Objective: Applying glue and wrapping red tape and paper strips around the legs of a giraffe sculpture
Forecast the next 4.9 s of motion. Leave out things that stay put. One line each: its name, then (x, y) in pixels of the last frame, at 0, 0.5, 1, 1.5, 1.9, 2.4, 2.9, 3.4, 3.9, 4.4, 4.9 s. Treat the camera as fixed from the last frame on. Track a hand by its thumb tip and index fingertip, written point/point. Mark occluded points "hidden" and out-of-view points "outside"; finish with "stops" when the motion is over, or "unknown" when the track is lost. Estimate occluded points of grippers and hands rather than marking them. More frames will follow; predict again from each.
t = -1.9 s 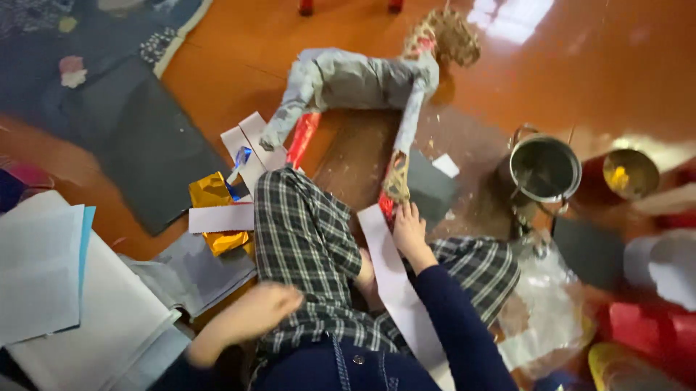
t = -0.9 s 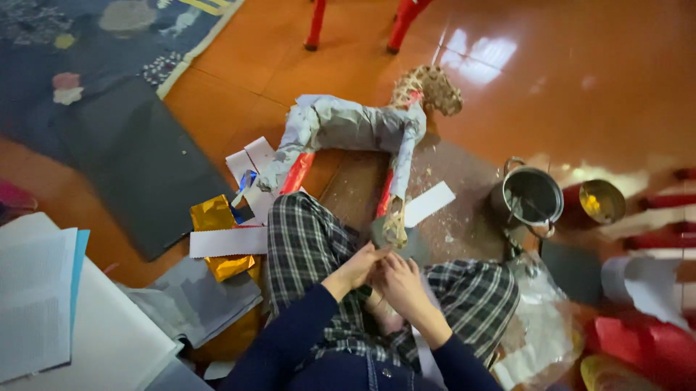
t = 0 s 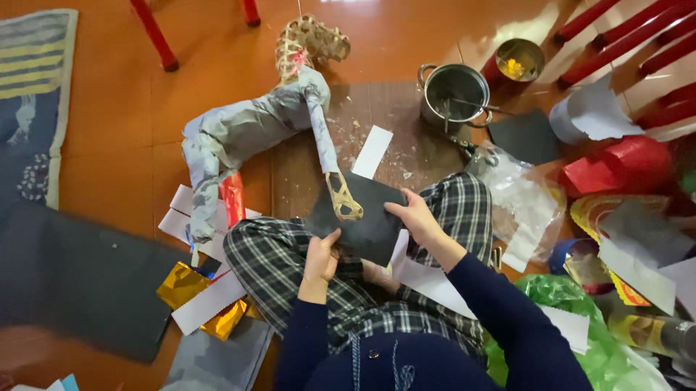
black paper square: (361, 217) (346, 232) (325, 208) (329, 215) (340, 214) (342, 216) (339, 215) (346, 210) (334, 212) stops
red paper strip with white back: (451, 293) (451, 293) (451, 293) (451, 293) (451, 293) (451, 293) (451, 293) (451, 293) (451, 293) (402, 269) (400, 249)
left hand: (342, 226)/(340, 220) (327, 228)/(334, 226) (310, 221)/(347, 214) (345, 209)/(343, 206) (334, 206)/(339, 198) (339, 192)/(321, 182) (339, 193)/(310, 181) (346, 197)/(324, 184) (343, 194)/(329, 183) (345, 203)/(336, 196) (339, 193)/(334, 195)
right hand: (381, 207)/(385, 197) (384, 224)/(386, 213) (351, 212)/(355, 209) (344, 195)/(351, 197) (340, 195)/(349, 195) (335, 196)/(342, 193) (342, 189)/(335, 187) (349, 219)/(354, 213) (340, 205)/(340, 181) (364, 224)/(373, 208) (374, 203)/(370, 200)

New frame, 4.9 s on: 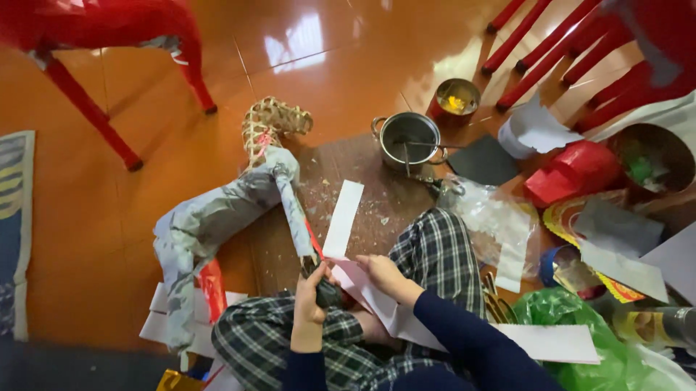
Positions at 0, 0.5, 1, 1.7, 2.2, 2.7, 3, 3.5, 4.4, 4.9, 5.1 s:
paper-covered bamboo animal sculpture: (228, 206) (222, 203) (222, 203) (228, 211) (227, 212) (227, 212) (227, 212) (227, 212) (211, 223) (212, 221) (216, 216)
red paper strip with white back: (397, 313) (436, 207) (479, 224) (356, 262) (351, 255) (337, 257) (337, 255) (341, 256) (333, 250) (323, 265) (321, 265)
left hand: (324, 263)/(319, 266) (332, 272)/(322, 268) (329, 276)/(319, 270) (287, 263)/(304, 260) (301, 287)/(301, 290) (296, 283)/(298, 291) (295, 282)/(300, 289) (302, 291)/(302, 279) (326, 274)/(315, 269) (298, 280)/(300, 263) (303, 284)/(294, 269)
right hand: (361, 262)/(357, 260) (402, 133)/(402, 131) (385, 158)/(387, 162) (320, 291)/(300, 280) (327, 302)/(310, 278) (335, 265)/(347, 271) (337, 265)/(341, 261) (337, 264)/(342, 259) (338, 271)/(333, 271) (299, 263)/(303, 280) (300, 267)/(302, 275)

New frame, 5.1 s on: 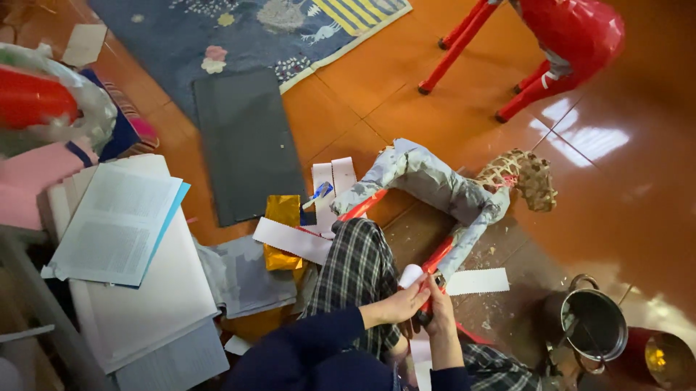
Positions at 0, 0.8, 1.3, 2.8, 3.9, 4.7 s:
paper-covered bamboo animal sculpture: (446, 187) (455, 186) (458, 193) (458, 194) (463, 194) (454, 189)
red paper strip with white back: (419, 282) (509, 250) (472, 313) (500, 311) (436, 294) (457, 275)
left hand: (429, 291)/(430, 273) (518, 323)/(562, 321) (448, 307)/(433, 283) (497, 313)/(509, 287) (451, 300)/(440, 249) (455, 278)/(443, 251)
right hand: (429, 275)/(419, 277) (429, 294)/(449, 293) (437, 297)/(434, 302) (440, 289)/(437, 289) (435, 262)/(432, 271) (453, 270)/(445, 278)

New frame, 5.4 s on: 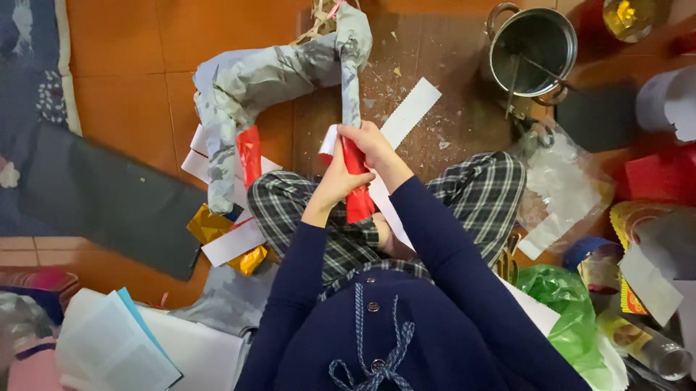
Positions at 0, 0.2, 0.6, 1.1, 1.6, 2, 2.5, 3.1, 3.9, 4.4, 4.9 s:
paper-covered bamboo animal sculpture: (281, 74) (279, 77) (275, 71) (278, 72) (279, 74) (279, 70) (276, 72) (271, 87) (267, 87) (264, 89) (271, 81)
red paper strip with white back: (353, 174) (352, 175) (350, 176) (353, 143) (354, 174) (348, 173) (349, 168) (351, 179) (343, 169) (346, 173) (353, 168)
thin glue stick: (512, 91) (512, 91) (512, 91) (512, 91) (512, 91) (512, 91) (512, 91) (495, 103) (379, 144) (382, 132) hidden
left hand: (371, 174)/(341, 127) (351, 153)/(308, 118) (373, 105)/(350, 55) (358, 124)/(339, 114) (369, 150)/(350, 119) (353, 133)/(311, 105) (337, 110)/(315, 81) (345, 110)/(342, 93) (328, 106)/(323, 86) (333, 130)/(324, 90) (347, 126)/(345, 82)
right hand: (336, 128)/(340, 131) (331, 122)/(332, 132) (354, 129)/(350, 131) (357, 121)/(358, 133) (335, 116)/(346, 118) (327, 110)/(330, 108) (423, 75)/(420, 79) (486, 129)/(494, 112) (390, 150)/(381, 135) (395, 136)/(387, 124) (478, 97)/(468, 98)

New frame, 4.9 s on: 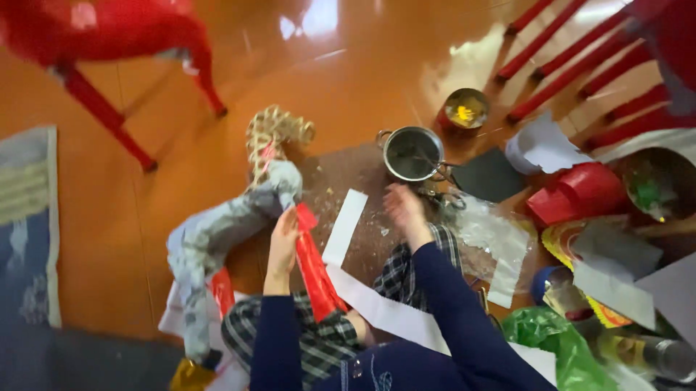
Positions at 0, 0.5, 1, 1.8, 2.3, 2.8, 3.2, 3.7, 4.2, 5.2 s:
paper-covered bamboo animal sculpture: (234, 219) (236, 216) (229, 212) (229, 212) (239, 212) (277, 163) (307, 158) (299, 167) stops
black paper square: hidden hidden hidden hidden hidden (367, 237) (426, 213) stops
red paper strip with white back: (313, 266) (312, 257) (309, 259) (305, 259) (312, 255) (345, 186) (386, 176) stops
dark-handled glue utensil: (437, 164) (437, 164) (437, 164) (437, 164) (437, 164) (437, 164) (437, 164) (452, 179) (451, 169) (466, 165)
left hand: (303, 237)/(292, 206) (294, 231)/(287, 207) (305, 223)/(289, 220) (330, 270)/(317, 253) (217, 362)/(226, 342) (236, 260)/(225, 247) (305, 262)/(299, 247) (268, 307)/(268, 300) (273, 302)/(271, 297) (206, 353)/(203, 345)
right hand: (392, 187)/(386, 190) (305, 213)/(307, 219) (314, 218)/(315, 217) (277, 204)/(281, 215) (334, 248)/(317, 263) (367, 212)/(357, 212) (449, 215)/(452, 209) (467, 187)/(465, 186) (458, 191)/(467, 188) (460, 188)/(470, 185)

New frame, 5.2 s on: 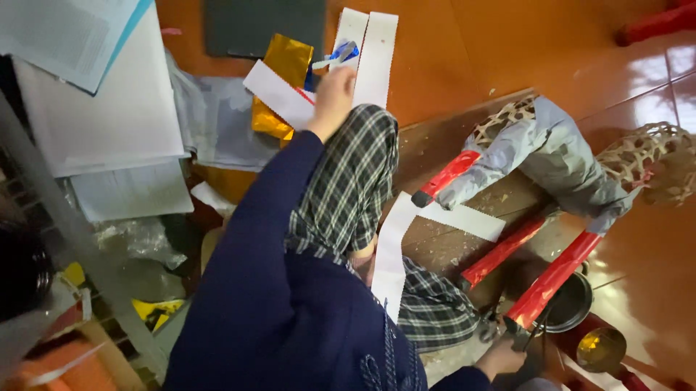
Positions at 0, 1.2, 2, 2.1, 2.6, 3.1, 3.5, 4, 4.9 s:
paper-covered bamboo animal sculpture: (560, 157) (560, 157) (560, 157) (560, 157) (560, 157) (560, 157) (560, 157) (560, 157) (556, 183)
black paper piece: hidden (331, 52) (410, 223) (434, 262) (421, 247) (420, 222) (427, 212) (437, 201) (448, 209)
dark-handled glue utensil: (530, 335) (499, 323) (538, 330) stops
left hand: (345, 87)/(354, 82) (318, 43)/(320, 27) (398, 162)/(407, 142) (408, 177)/(417, 163) (411, 227)/(410, 226) (443, 206)/(431, 207) (431, 186)/(426, 191) (436, 186)/(437, 195) (465, 211)/(455, 194)
right hand: (514, 338)/(516, 346) (482, 332)/(496, 331) (421, 250)/(432, 241) (435, 281)/(446, 274) (399, 242)/(402, 240) (435, 230)/(436, 228) (442, 225)/(461, 221) (418, 242)/(439, 227) (470, 192)/(506, 195)

